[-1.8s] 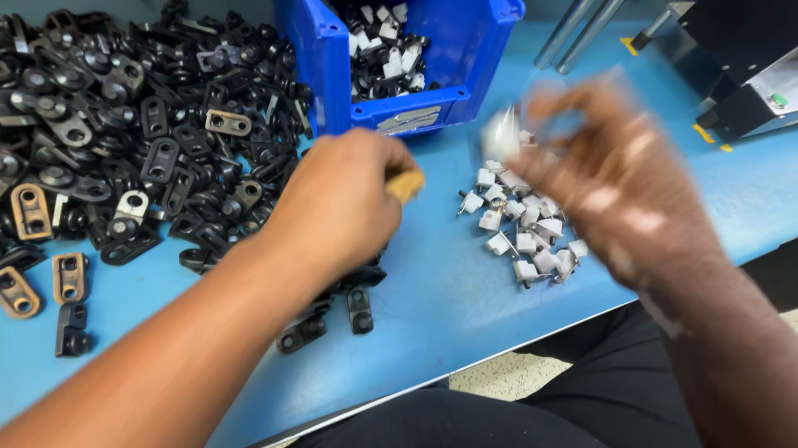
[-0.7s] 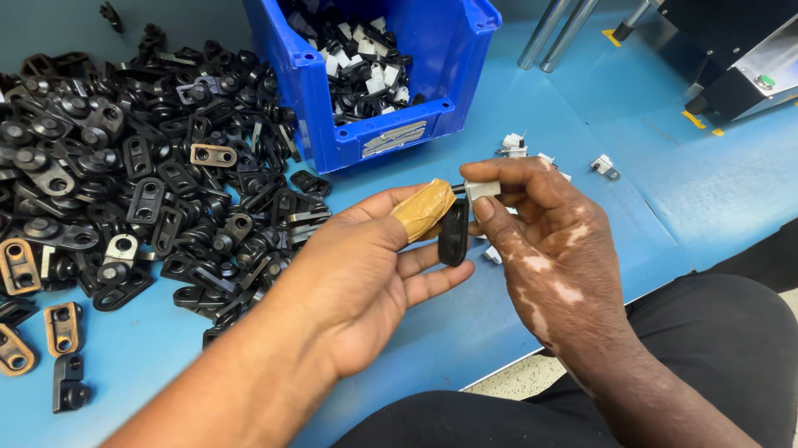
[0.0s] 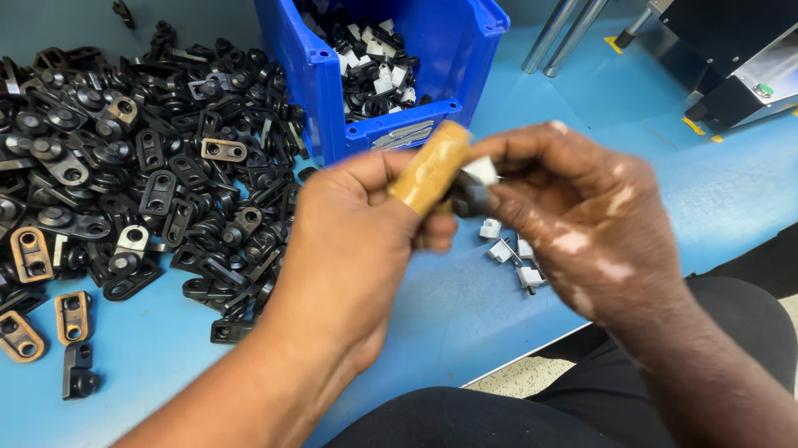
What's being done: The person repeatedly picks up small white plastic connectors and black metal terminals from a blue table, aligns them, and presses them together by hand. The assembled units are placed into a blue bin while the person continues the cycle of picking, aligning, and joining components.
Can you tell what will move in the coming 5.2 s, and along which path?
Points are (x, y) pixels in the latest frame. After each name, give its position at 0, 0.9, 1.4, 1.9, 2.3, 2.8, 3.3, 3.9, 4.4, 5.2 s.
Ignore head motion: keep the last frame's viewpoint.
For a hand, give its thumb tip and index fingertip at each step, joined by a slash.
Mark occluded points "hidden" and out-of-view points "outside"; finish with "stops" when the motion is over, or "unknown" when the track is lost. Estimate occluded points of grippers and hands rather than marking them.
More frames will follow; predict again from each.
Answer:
white plastic connector: (480, 172) (511, 141) (550, 137) (579, 138) (590, 188) (546, 217) (532, 271) hidden hidden hidden
black metal terminal: (469, 195) (471, 194) (492, 155) (514, 153) (532, 151) (558, 174) (519, 272) hidden hidden hidden
black metal terminal: hidden hidden hidden hidden hidden hidden hidden hidden (383, 245) (430, 237)
left hand: (435, 194)/(450, 174) (448, 163)/(466, 99) (454, 157)/(465, 126) (485, 126)/(486, 94) (485, 177)/(490, 111) (517, 182)/(516, 125) (458, 259)/(467, 231) (380, 253)/(387, 239) (364, 234)/(368, 217) (410, 220)/(415, 202)
right hand: (477, 197)/(474, 165) (488, 179)/(526, 123) (519, 162)/(556, 125) (536, 141)/(542, 134) (538, 191)/(555, 168) (518, 257)/(572, 204) (509, 264)/(500, 223) (546, 213)/(567, 192) (445, 243)/(449, 211) (444, 231)/(433, 181)

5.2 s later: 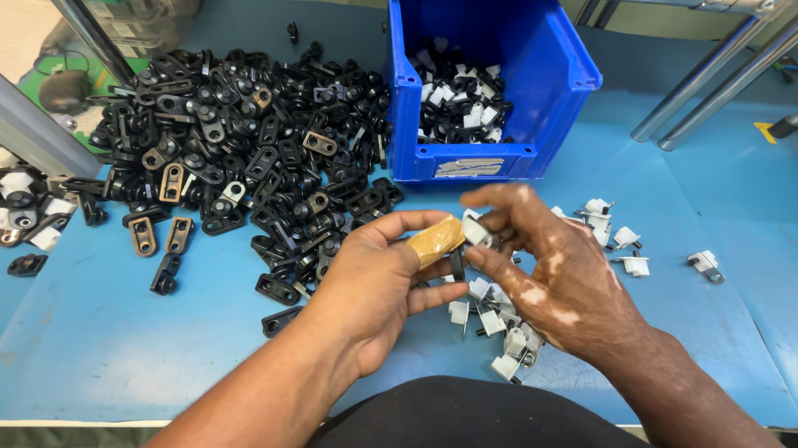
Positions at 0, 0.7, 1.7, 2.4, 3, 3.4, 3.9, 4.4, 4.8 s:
white plastic connector: (475, 230) (512, 210) (577, 192) (516, 176) (570, 208) (535, 204) (505, 320) hidden hidden
black metal terminal: (456, 261) (478, 213) (527, 237) (459, 173) (535, 215) (523, 177) (489, 317) hidden hidden
white plastic connector: hidden hidden hidden (457, 270) (457, 270) (457, 270) (457, 270) (442, 259) (504, 236)
left hand: (441, 239)/(453, 225) (445, 220)/(480, 219) (530, 185)/(521, 164) (440, 162)/(448, 137) (526, 185)/(528, 147) (497, 168)/(504, 146) (420, 290)/(444, 260) (404, 220)/(413, 203) (437, 256)/(453, 222)
right hand: (474, 261)/(479, 213) (515, 236)/(517, 195) (552, 214)/(587, 171) (482, 192)/(496, 172) (548, 222)/(574, 187) (512, 238)/(564, 197) (489, 309)/(490, 268) (447, 271)/(448, 243) (524, 232)/(498, 214)

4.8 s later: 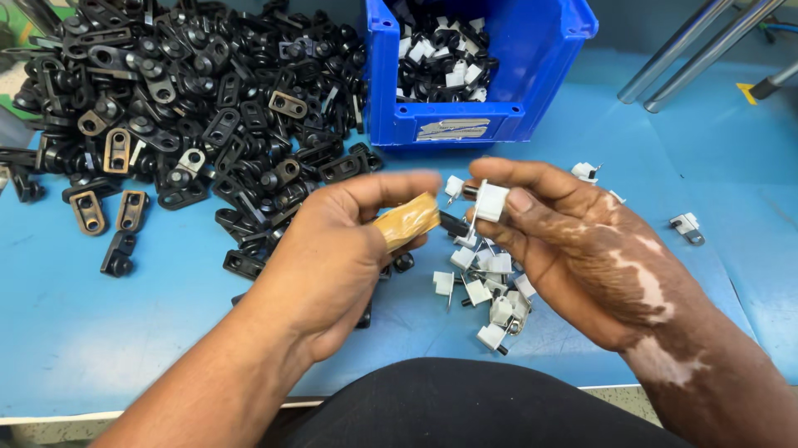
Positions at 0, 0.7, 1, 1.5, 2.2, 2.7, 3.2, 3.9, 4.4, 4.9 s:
white plastic connector: (491, 202) (496, 185) (508, 156) (544, 144) (578, 127) (563, 94) (584, 107) (492, 132) (482, 189) (476, 41)
black metal terminal: (451, 224) (463, 183) (510, 213) (497, 199) (513, 151) (527, 109) (505, 101) (452, 155) (451, 195) hidden
left hand: (421, 224)/(437, 187) (425, 201)/(460, 193) (466, 202)/(469, 172) (500, 152)/(499, 122) (495, 121)/(492, 88) (477, 133)/(502, 77) (490, 79)/(492, 29) (442, 100)/(448, 60) (432, 179)/(441, 153) (407, 244)/(421, 232)
right hand: (513, 195)/(485, 177) (504, 209)/(504, 179) (497, 184)/(488, 153) (513, 179)/(565, 120) (516, 139)/(546, 119) (524, 129)/(590, 38) (518, 119)/(554, 115) (477, 176)/(529, 118) (470, 214)/(482, 158) (460, 262)/(446, 243)

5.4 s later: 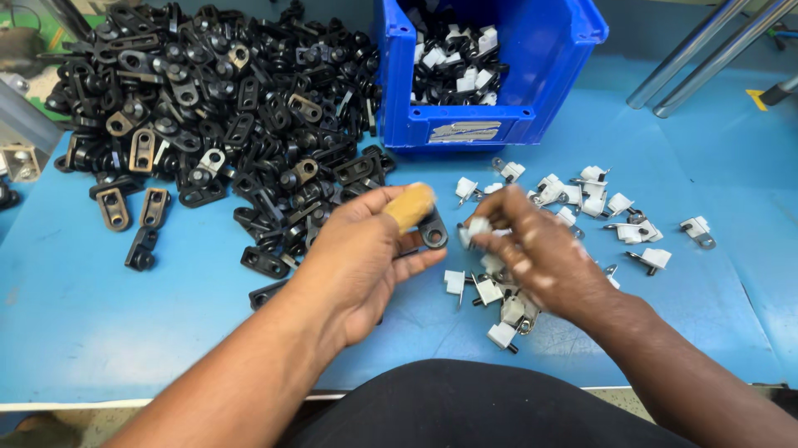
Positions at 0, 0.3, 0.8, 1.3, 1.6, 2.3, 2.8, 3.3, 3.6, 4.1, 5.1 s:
white plastic connector: (475, 230) (504, 179) (516, 153) (539, 100) (543, 133) (639, 119) (581, 150) (555, 140) (563, 142) (525, 83) hidden
black metal terminal: (430, 228) (434, 226) (471, 160) (516, 156) (506, 175) (551, 120) (543, 115) (535, 111) (548, 114) (540, 55) hidden
white plastic connector: (454, 283) (454, 283) (454, 283) (454, 283) (454, 283) (454, 283) (454, 283) (454, 283) (454, 283) (454, 283) (504, 160)
left hand: (419, 212)/(431, 196) (428, 204)/(448, 186) (438, 174)/(473, 168) (480, 145)/(526, 53) (472, 167)/(481, 137) (494, 134)/(511, 96) (513, 121)/(496, 44) (495, 127)/(498, 72) (500, 133)/(517, 78) (407, 251)/(410, 232) (447, 165)/(486, 160)
right hand: (474, 236)/(479, 218) (503, 195)/(504, 163) (515, 177)/(521, 136) (533, 131)/(529, 83) (526, 165)/(560, 119) (579, 120)/(593, 110) (537, 153)/(554, 121) (537, 162)/(587, 113) (534, 190)/(609, 137) (541, 170)/(563, 121) (504, 185)/(511, 141)

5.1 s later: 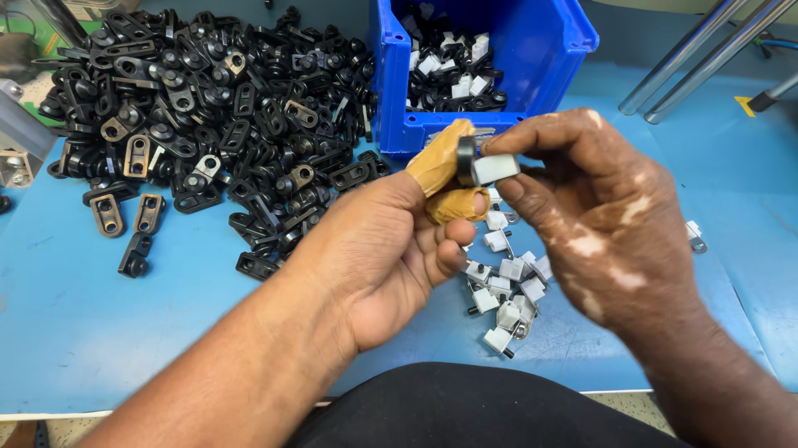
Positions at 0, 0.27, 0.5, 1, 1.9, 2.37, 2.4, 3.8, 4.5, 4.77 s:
white plastic connector: (496, 168) (524, 134) (532, 108) (534, 100) (562, 158) (520, 201) (519, 206) hidden hidden hidden
black metal terminal: (466, 161) (488, 143) (499, 167) (479, 140) (502, 110) (533, 129) (538, 135) hidden hidden hidden
white plastic connector: (463, 200) (463, 200) (463, 200) (463, 200) (463, 200) hidden hidden (456, 186) (524, 136) (498, 155)
left hand: (442, 172)/(481, 166) (500, 172)/(507, 131) (466, 162)/(486, 74) (451, 108)/(473, 83) (462, 131)/(462, 77) (497, 143)/(514, 84) (498, 153)/(518, 85) (408, 233)/(395, 212) (422, 160)/(462, 168) (446, 135)/(478, 151)
right hand: (497, 191)/(505, 148) (518, 151)/(512, 119) (538, 154)/(549, 103) (501, 136)/(551, 76) (509, 144)/(528, 109) (493, 201)/(553, 148) (488, 206)/(552, 155) (453, 200)/(458, 181) (509, 157)/(522, 117) (505, 169)/(505, 127)

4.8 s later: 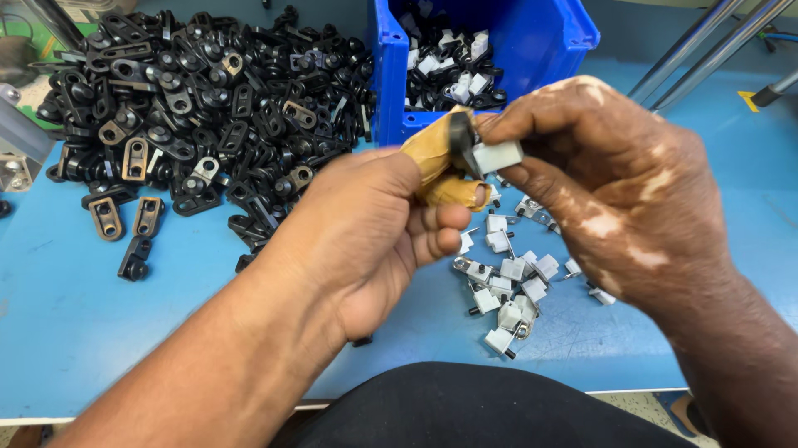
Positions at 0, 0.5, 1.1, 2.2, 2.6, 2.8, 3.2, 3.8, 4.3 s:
white plastic connector: (497, 156) (506, 127) (570, 119) (536, 157) (537, 167) (529, 174) (520, 281) hidden hidden
black metal terminal: (464, 142) (474, 177) (507, 158) (498, 148) (520, 145) (550, 128) (501, 282) hidden hidden
white plastic connector: (464, 243) (464, 243) (464, 243) (464, 243) (464, 243) (464, 243) (464, 243) (467, 225) (508, 143)
black metal terminal: hidden hidden hidden hidden hidden hidden hidden (398, 211) (467, 167)
left hand: (444, 136)/(477, 151) (440, 173)/(457, 108) (492, 127)/(501, 102) (486, 106)/(487, 52) (522, 79)/(528, 53) (472, 164)/(500, 96) (442, 237)/(450, 224) (385, 186)/(389, 160) (431, 172)/(459, 168)
right hand: (505, 170)/(504, 128) (503, 161)/(529, 105) (526, 145)/(574, 90) (515, 194)/(572, 136) (496, 210)/(581, 138) (491, 204)/(569, 144) (492, 266)/(457, 218) (463, 242)/(453, 221) (507, 173)/(518, 122)

